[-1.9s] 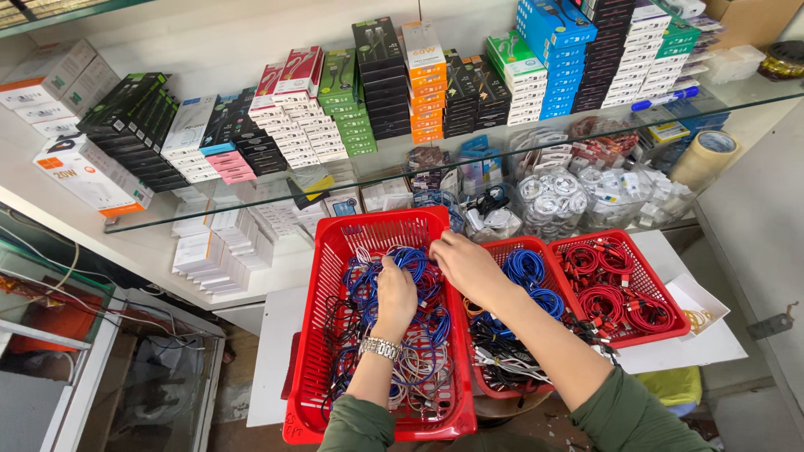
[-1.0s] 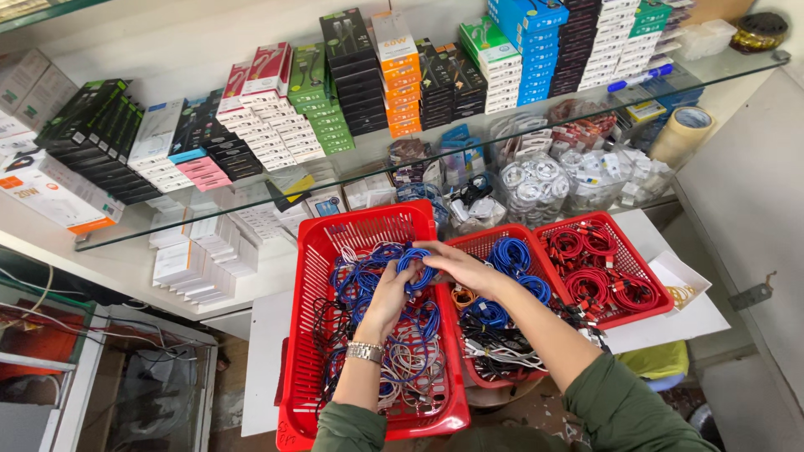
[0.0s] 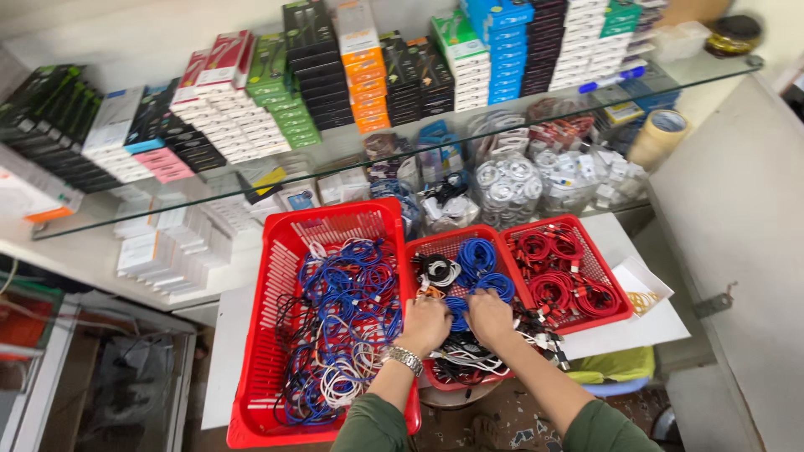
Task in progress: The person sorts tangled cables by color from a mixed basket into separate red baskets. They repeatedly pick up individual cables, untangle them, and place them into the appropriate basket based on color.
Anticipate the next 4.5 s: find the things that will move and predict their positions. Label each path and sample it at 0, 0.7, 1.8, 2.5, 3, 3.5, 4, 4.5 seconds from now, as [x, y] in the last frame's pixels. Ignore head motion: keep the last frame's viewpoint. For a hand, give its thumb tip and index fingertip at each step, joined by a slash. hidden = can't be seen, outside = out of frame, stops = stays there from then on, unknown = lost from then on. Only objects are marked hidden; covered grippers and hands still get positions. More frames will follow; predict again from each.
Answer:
blue braided cable: [457, 313] [418, 324] stops
blue braided cable: hidden [327, 328] [330, 294] [323, 270] [336, 275] [333, 271] [342, 270] [330, 258]
left hand: [450, 315]/[447, 311] [308, 322]/[310, 320] [305, 266]/[319, 272] [277, 289]/[293, 298] [320, 282]/[323, 301] [330, 275]/[337, 292] [337, 280]/[349, 293] [293, 226]/[307, 227]
right hand: [465, 312]/[469, 300] [340, 322]/[336, 322] [334, 312]/[330, 322] [389, 233]/[387, 225] [360, 254]/[361, 261] [351, 260]/[352, 263] [352, 265]/[346, 250] [331, 287]/[324, 291]

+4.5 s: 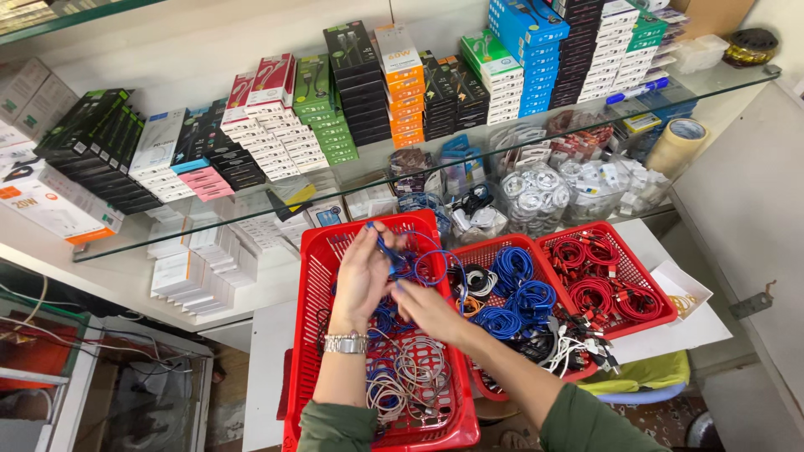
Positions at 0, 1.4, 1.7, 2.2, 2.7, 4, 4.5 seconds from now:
blue braided cable: [400, 262] [386, 273] [399, 277] [381, 275] [378, 261] [402, 291] [391, 262]
left hand: [370, 230]/[382, 231] [379, 277]/[371, 280] [372, 256]/[382, 273] [372, 261]/[370, 271] [365, 234]/[378, 237] [407, 278]/[407, 303] [399, 247]/[402, 259]
right hand: [397, 291]/[387, 296] [446, 256]/[440, 266] [429, 245]/[428, 250] [416, 279]/[410, 290] [397, 291]/[389, 309] [438, 276]/[433, 273] [406, 309]/[402, 305]

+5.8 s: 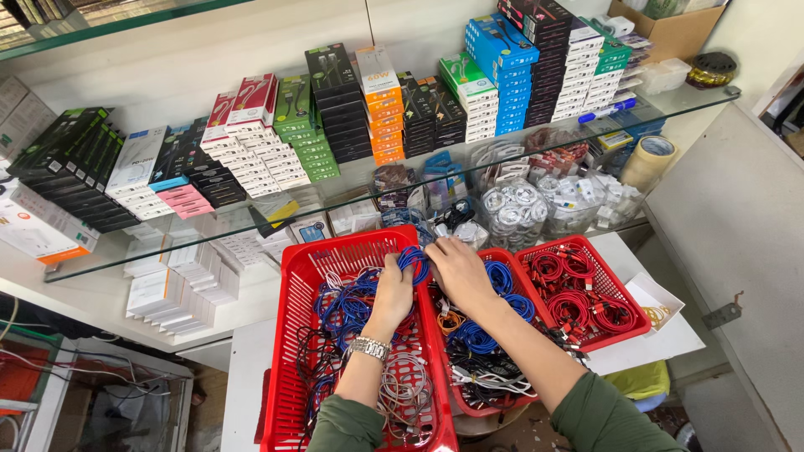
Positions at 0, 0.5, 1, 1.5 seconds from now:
blue braided cable: [413, 264] [409, 262] [419, 281] [493, 262]
left hand: [409, 265]/[403, 259] [409, 263]/[408, 255] [422, 274]/[424, 274] [470, 266]/[469, 253]
right hand: [430, 266]/[427, 252] [421, 269]/[421, 258] [431, 272]/[427, 273] [509, 260]/[503, 250]

